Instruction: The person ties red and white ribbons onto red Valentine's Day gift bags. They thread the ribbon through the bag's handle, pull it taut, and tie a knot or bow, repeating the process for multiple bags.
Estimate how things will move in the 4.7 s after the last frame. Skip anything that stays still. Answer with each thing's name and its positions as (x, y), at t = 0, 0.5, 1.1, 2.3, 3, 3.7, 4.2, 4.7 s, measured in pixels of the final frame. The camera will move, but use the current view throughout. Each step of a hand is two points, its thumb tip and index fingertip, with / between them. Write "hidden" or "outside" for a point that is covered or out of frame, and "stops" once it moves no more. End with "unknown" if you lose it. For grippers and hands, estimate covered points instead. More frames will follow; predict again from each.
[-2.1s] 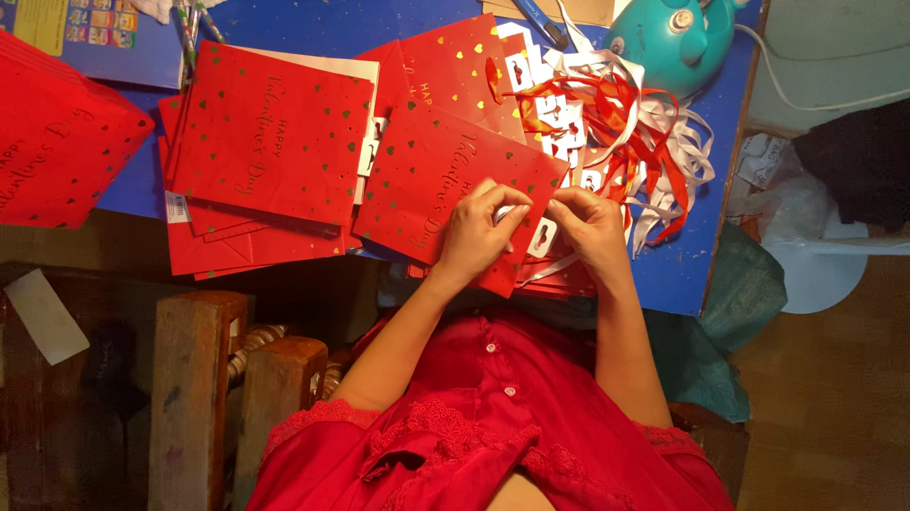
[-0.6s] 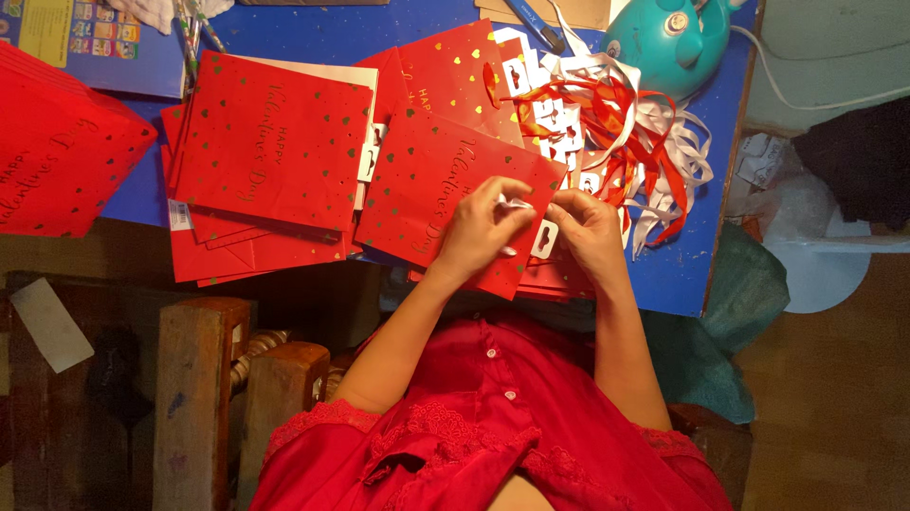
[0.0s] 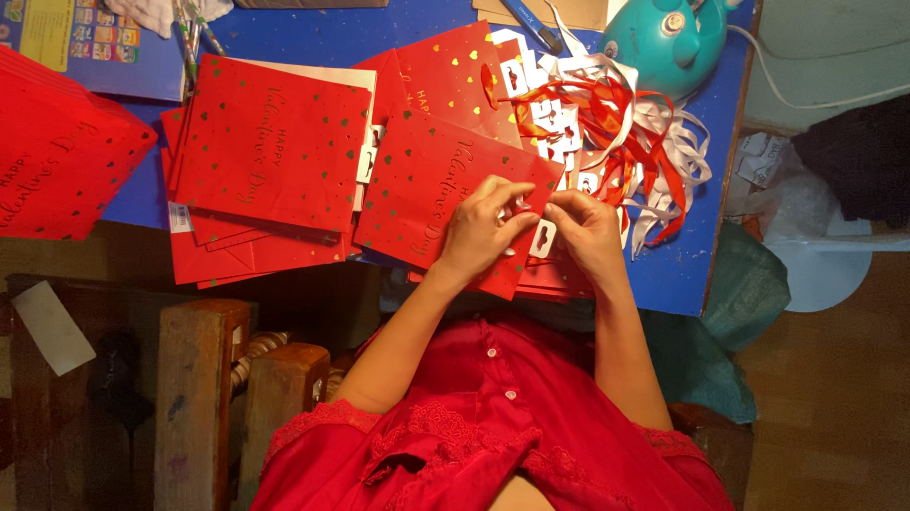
red Valentine's gift bag with heart print: (456, 203) (455, 202) (454, 202) (453, 202) (456, 201) (451, 190) stops
white ribbon: (512, 210) (510, 202) (498, 205) (498, 215) (417, 176) (411, 176) (420, 212) (460, 211)
left hand: (530, 210)/(523, 189) (528, 205)/(517, 186) (521, 197)/(507, 191) (523, 209)/(520, 196) (523, 250)/(512, 210) (512, 228)/(500, 226) stops
right hand: (545, 204)/(542, 198) (544, 204)/(541, 201) (545, 215)/(543, 205) (532, 217)/(537, 207) (536, 218)/(540, 204) (513, 246)/(517, 229) (555, 220)/(553, 215) (536, 214)/(538, 210)

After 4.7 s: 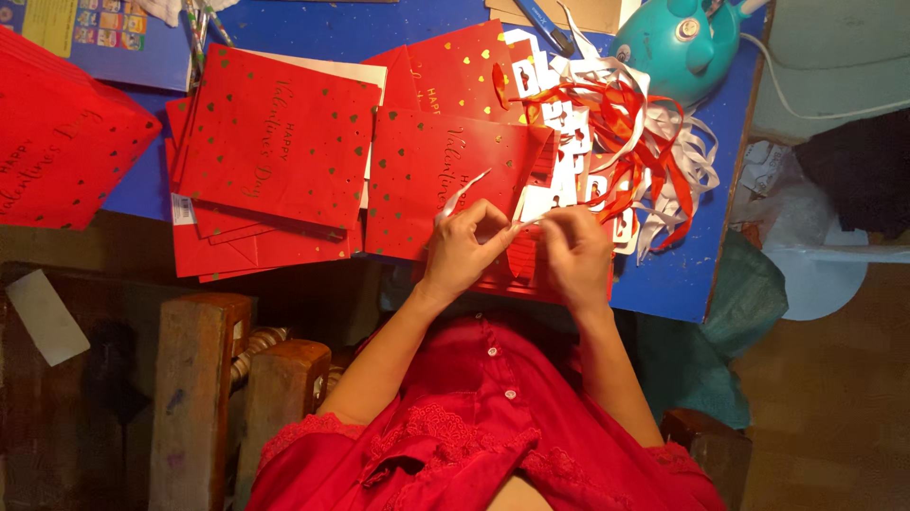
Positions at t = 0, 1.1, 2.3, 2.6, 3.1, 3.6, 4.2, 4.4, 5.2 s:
white ribbon: (466, 216) (522, 231) (545, 251) (544, 282) (543, 293) (541, 294) (542, 295) (540, 297) (535, 300)
right hand: (541, 221)/(544, 217) (552, 216)/(556, 214) (521, 234)/(528, 227) (532, 234)/(536, 226) (539, 237)/(531, 220) stops

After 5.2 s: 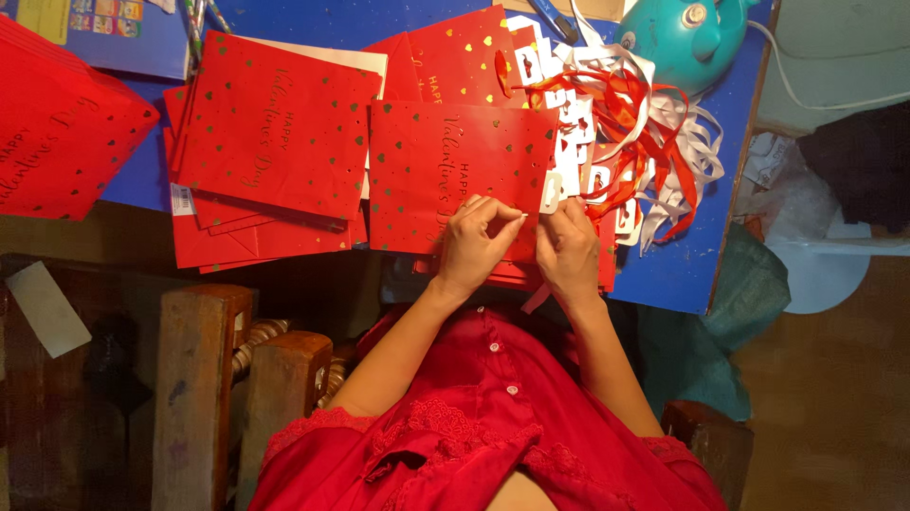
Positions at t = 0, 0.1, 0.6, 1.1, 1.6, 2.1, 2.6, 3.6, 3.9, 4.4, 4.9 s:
red Valentine's gift bag with heart print: (462, 180) (462, 180) (454, 179) (458, 186) (444, 192) (417, 186) (413, 155) (228, 155) (228, 165) stops
white ribbon: (540, 294) (540, 294) (540, 295) (541, 297) (639, 237) hidden hidden hidden hidden hidden hidden
red Valentine's gift bag with barcode sticker: (458, 64) (458, 64) (458, 64) (458, 64) (458, 64) (458, 64) (458, 64) (458, 64) (458, 64) (435, 113) (426, 104)
red satin ribbon: (503, 72) (503, 72) (503, 72) (503, 72) (503, 72) (503, 72) (503, 72) (503, 72) (503, 72) (503, 72) (480, 69)
left hand: (521, 220)/(515, 217) (521, 223)/(517, 218) (513, 225)/(508, 226) (535, 229)/(513, 213) (509, 218)/(498, 205) (503, 206)/(495, 187) (496, 233)/(496, 214) (389, 186)/(357, 152) (476, 178)/(466, 136) (489, 170)/(479, 134) (465, 141)/(470, 132)
right hand: (542, 225)/(539, 209) (543, 225)/(539, 210) (537, 229)/(535, 222) (542, 231)/(538, 220) (650, 109)/(641, 97) (513, 264)/(525, 210) (572, 178)/(568, 165) (430, 237)/(416, 216) (481, 199)/(483, 169) (503, 197)/(507, 173) (506, 199)/(504, 179)

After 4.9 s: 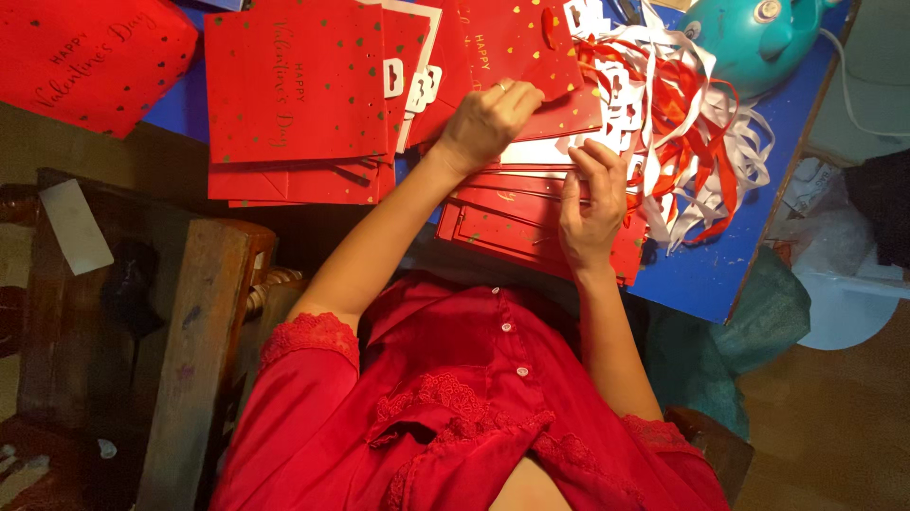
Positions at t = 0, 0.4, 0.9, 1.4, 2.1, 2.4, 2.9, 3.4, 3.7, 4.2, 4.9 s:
red Valentine's gift bag with barcode sticker: (495, 54) (544, 123) (497, 159) (500, 166) (497, 167) (495, 172) (495, 172) (495, 171) (495, 170) (492, 165) (488, 162)
red satin ribbon: (553, 30) (633, 214) (549, 176) (548, 185) (537, 191) (541, 196) (553, 197) (544, 196) (539, 186) (535, 176) (527, 166)
left hand: (538, 96)/(545, 87) (545, 208)/(552, 197) (567, 176)/(572, 139) (556, 182)/(569, 146) (543, 191)/(554, 175) (548, 199)/(557, 175) (545, 187)/(544, 180) (557, 192)/(555, 178) (549, 177)/(543, 171) (553, 163)/(547, 166) (547, 148)/(538, 149)
right hand: (571, 169)/(574, 144) (642, 160)/(636, 133) (588, 189)/(582, 175) (608, 196)/(603, 171) (567, 194)/(565, 192) (602, 189)/(593, 195) (590, 205)/(591, 195) (586, 201)/(585, 195) (584, 198)/(583, 194) (583, 192)/(583, 184) (580, 189)/(578, 179)

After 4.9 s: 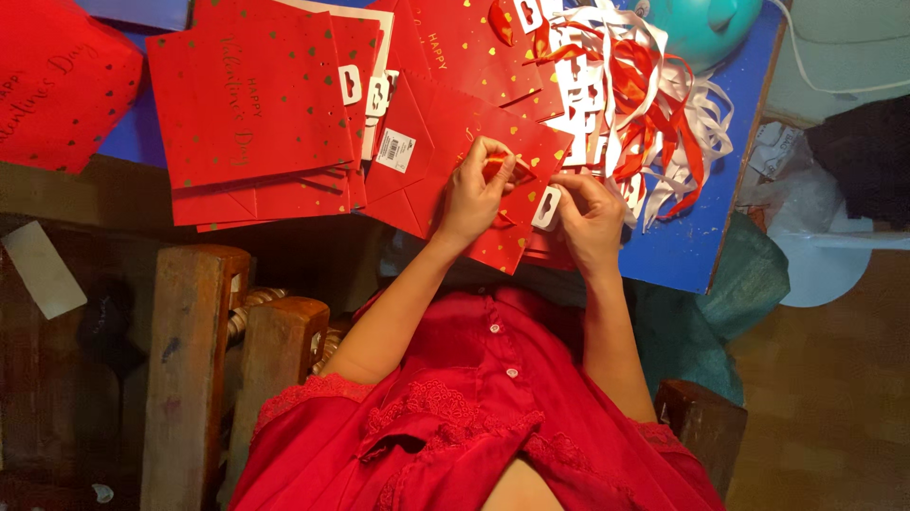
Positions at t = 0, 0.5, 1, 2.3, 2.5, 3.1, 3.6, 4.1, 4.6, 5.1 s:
red Valentine's gift bag with barcode sticker: (466, 169) (463, 171) (464, 172) (467, 173) (466, 171) (456, 168) (472, 152) stops
red satin ribbon: (505, 168) (503, 166) (511, 173) (504, 192) (488, 183) (403, 132) (420, 170) (428, 162) (450, 162) (469, 174)
left hand: (521, 151)/(514, 151) (528, 160)/(513, 161) (533, 174)/(521, 163) (523, 168)/(521, 168) (511, 152)/(511, 154) (484, 178)/(483, 165) (539, 226)/(518, 193) (528, 214)/(525, 187) (531, 203)/(526, 196) (527, 209)/(523, 202)
right hand: (557, 186)/(554, 177) (556, 186)/(553, 178) (556, 185)/(555, 177) (547, 184)/(551, 178) (546, 184)/(547, 175) (544, 192)/(544, 185) (572, 187)/(562, 177) (541, 207)/(541, 190) (577, 191)/(575, 190) (571, 191)/(574, 188)

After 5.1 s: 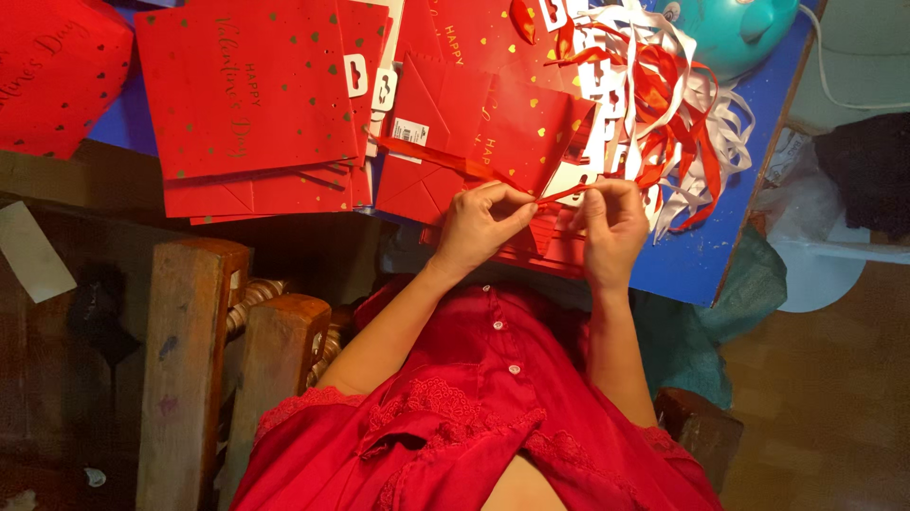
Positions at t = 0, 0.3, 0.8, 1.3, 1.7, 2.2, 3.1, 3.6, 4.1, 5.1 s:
red satin ribbon: (476, 169) (481, 165) (509, 190) (558, 198) (556, 196) (543, 210) (565, 208) (574, 208) (566, 217) (578, 213)
right hand: (579, 191)/(582, 189) (540, 211)/(552, 191) (552, 208)/(568, 190) (577, 201)/(634, 178) (537, 212)/(549, 190) (558, 210)/(564, 202) (570, 207)/(584, 194) (573, 204)/(586, 197) (544, 212)/(557, 199) (546, 212)/(558, 184)

